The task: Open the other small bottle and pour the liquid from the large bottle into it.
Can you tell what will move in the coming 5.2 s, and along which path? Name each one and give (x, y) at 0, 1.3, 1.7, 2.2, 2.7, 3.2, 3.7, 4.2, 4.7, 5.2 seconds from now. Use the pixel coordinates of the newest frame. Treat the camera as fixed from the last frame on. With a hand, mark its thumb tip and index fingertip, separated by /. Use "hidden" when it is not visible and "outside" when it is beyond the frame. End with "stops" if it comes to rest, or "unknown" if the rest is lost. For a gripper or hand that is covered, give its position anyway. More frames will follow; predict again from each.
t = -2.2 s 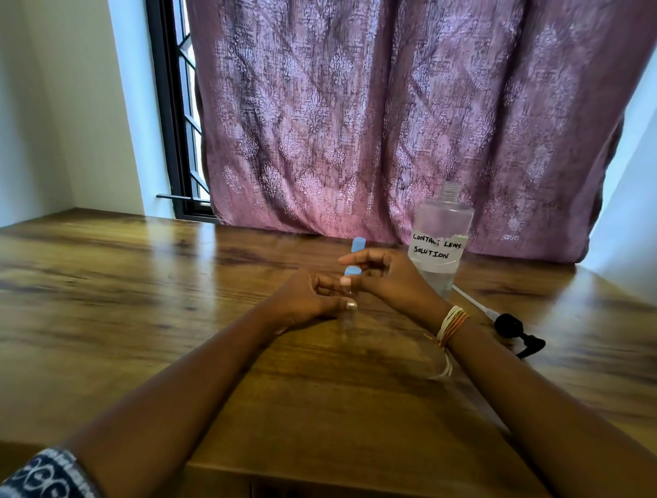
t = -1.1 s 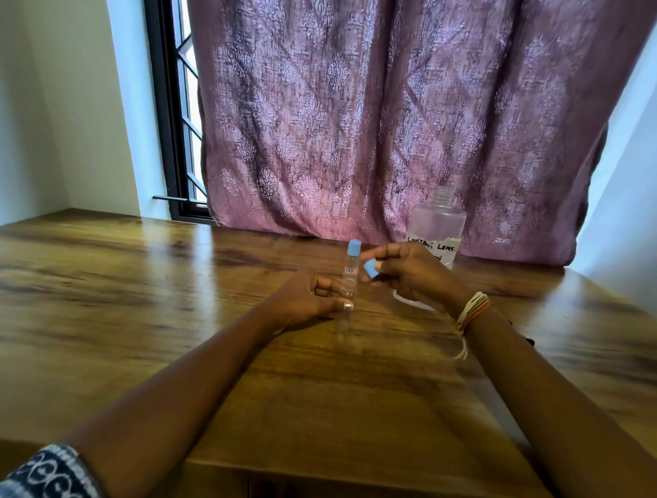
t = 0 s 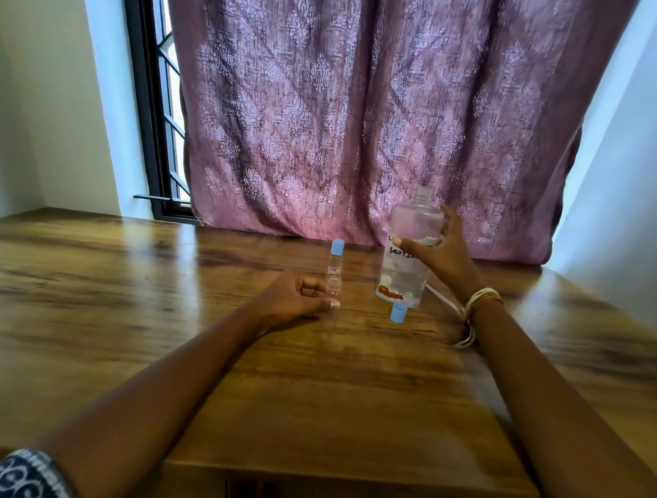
large clear bottle labeled contact lens solution: (410, 252) (390, 262) (388, 258) (387, 255) stops
left hand: (335, 307)/(339, 296) (336, 291)/(342, 284) stops
right hand: (396, 242)/(432, 211) (358, 273)/(354, 240) (360, 271)/(348, 243) (364, 268)/(349, 240) (366, 265)/(353, 239) stops

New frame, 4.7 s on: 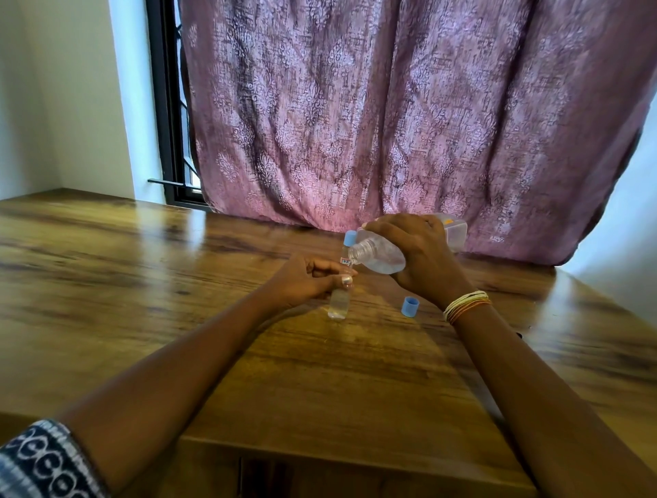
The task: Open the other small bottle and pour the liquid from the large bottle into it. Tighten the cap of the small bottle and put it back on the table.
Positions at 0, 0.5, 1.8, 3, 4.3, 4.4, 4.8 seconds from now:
small blue cap: (410, 307) (410, 307) (410, 307) hidden (368, 263) (363, 265) (348, 269)
large clear bottle labeled contact lens solution: (406, 245) (406, 245) (402, 238) (421, 239) stops
right hand: (381, 258)/(369, 227) (384, 256)/(369, 226) (372, 256)/(384, 212) (388, 310)/(404, 302) (367, 276)/(350, 253) (364, 277)/(353, 255) (350, 270)/(331, 253)

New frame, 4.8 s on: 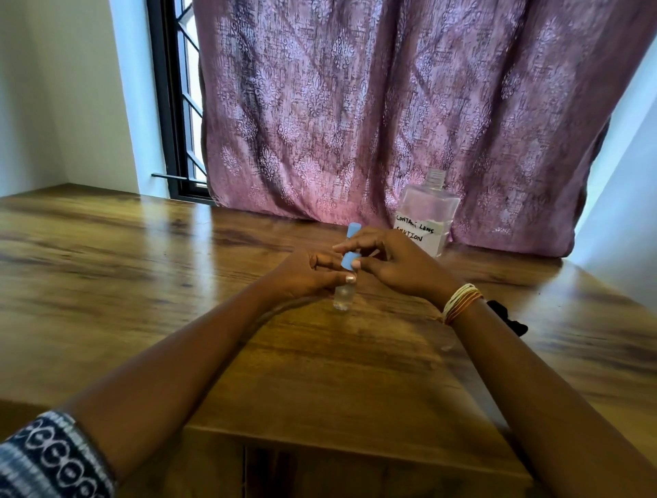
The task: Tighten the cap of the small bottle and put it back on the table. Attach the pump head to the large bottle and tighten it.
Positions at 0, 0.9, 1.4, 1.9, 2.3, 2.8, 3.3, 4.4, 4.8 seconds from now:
small clear bottle: (344, 293) (345, 290) (346, 291) (345, 291) (346, 291) (346, 290) (337, 280) hidden hidden
small blue cap: (351, 261) (351, 257) (350, 260) (349, 263) (350, 262) (351, 263) (341, 251) (335, 242) hidden
large clear bottle labeled contact lens solution: (424, 228) (424, 228) (424, 228) (424, 228) (424, 228) (424, 228) (424, 228) (433, 239) (430, 240)
black pump head with white tube: (499, 311) (499, 311) (499, 311) (499, 311) (499, 311) (499, 311) (499, 311) (490, 312) (498, 296)
left hand: (350, 282)/(356, 273) (346, 304)/(354, 284) (347, 304)/(354, 289) (347, 303)/(356, 285) (348, 303)/(356, 285) (348, 300)/(356, 285) (343, 289)/(345, 273) (423, 205)/(402, 183) (447, 185)/(434, 189)
right hand: (353, 262)/(334, 245) (359, 263)/(345, 242) (340, 269)/(342, 244) (349, 269)/(340, 240) (355, 267)/(342, 243) (353, 266)/(343, 248) (343, 267)/(341, 240) (470, 308)/(473, 300) (482, 290)/(474, 282)

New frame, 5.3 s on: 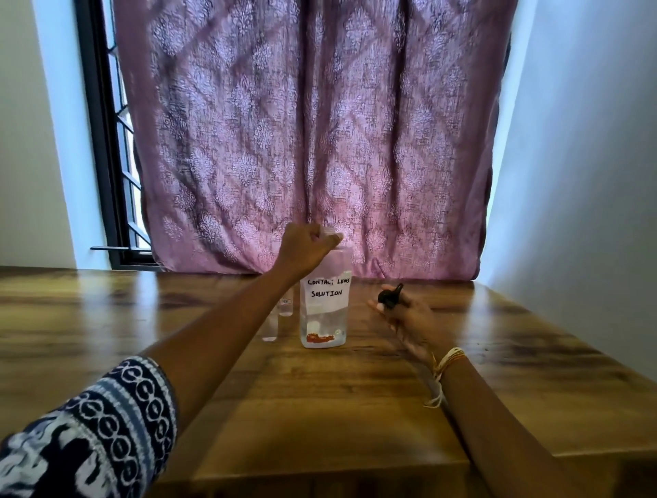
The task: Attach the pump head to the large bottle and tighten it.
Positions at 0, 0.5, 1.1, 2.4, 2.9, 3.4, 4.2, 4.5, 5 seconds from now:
black pump head with white tube: (388, 298) (377, 182) (364, 76) (323, 228) (321, 229) (321, 230) (319, 234) stops
left hand: (337, 235)/(320, 252) (340, 245)/(336, 249) (337, 244)/(335, 254) (338, 249)/(328, 256) (336, 251)/(326, 259) (336, 252)/(326, 256) (338, 251)/(323, 258) (337, 251)/(322, 260) (323, 263)/(296, 242)
right hand: (378, 310)/(377, 292) (372, 171)/(369, 189) (359, 65)/(358, 93) (311, 223)/(334, 239) (308, 234)/(327, 225) (303, 235)/(320, 234) (329, 240)/(321, 225) (325, 239)/(330, 226) (336, 253)/(335, 255)

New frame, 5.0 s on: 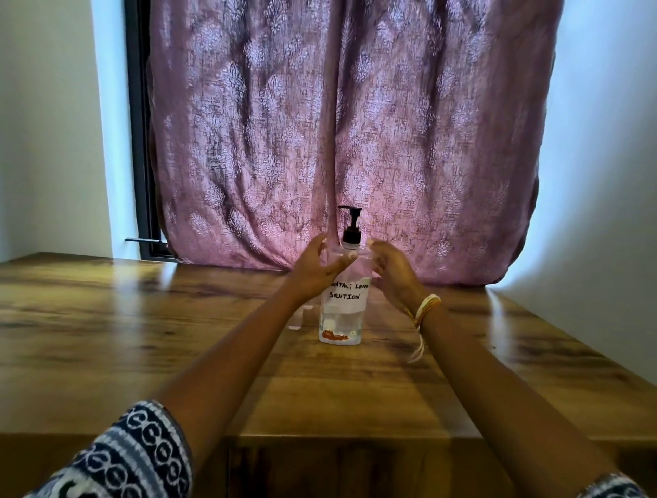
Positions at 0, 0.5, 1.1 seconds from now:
small clear bottle: (296, 318) (295, 309) (293, 293)
small blue cap: hidden (296, 289) (294, 275)
large clear bottle labeled contact lens solution: (345, 295) (346, 286) (341, 272)
left hand: (350, 259)/(324, 240) (297, 324)/(293, 317) (287, 302)/(288, 300)
right hand: (361, 251)/(360, 254) (333, 317)/(350, 288) (330, 304)/(345, 280)

